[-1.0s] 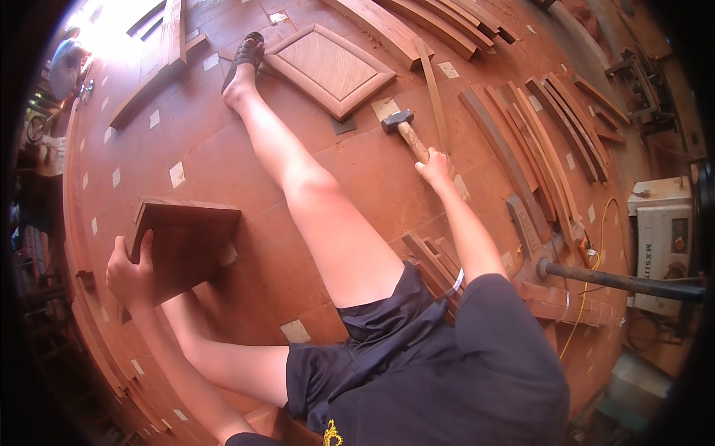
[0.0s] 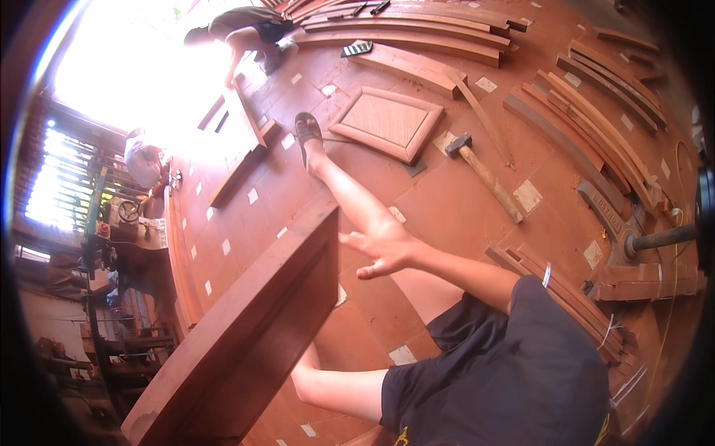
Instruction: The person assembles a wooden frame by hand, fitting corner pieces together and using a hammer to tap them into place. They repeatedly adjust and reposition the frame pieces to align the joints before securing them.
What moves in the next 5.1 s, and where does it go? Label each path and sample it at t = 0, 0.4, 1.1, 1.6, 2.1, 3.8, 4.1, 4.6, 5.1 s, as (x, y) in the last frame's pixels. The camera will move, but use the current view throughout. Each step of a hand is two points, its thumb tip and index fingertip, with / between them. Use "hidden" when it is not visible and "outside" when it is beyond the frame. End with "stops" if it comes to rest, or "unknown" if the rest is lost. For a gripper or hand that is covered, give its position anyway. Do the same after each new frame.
framed wooden door panel: (240, 334) (342, 207) (478, 155) (426, 106) (413, 100) hidden (369, 151) stops
left hand: (169, 427)/(166, 415) (187, 226)/(212, 202) (264, 329)/(274, 315) (289, 332)/(296, 318) (274, 347)/(285, 318) outside outside outside outside
right hand: (358, 279)/(338, 238) (464, 237)/(443, 213) (496, 160)/(501, 156) (445, 102)/(447, 98) (450, 103)/(447, 111) (315, 333)/(297, 333) (327, 305)/(310, 297) (383, 285)/(370, 275) (390, 266)/(373, 261)

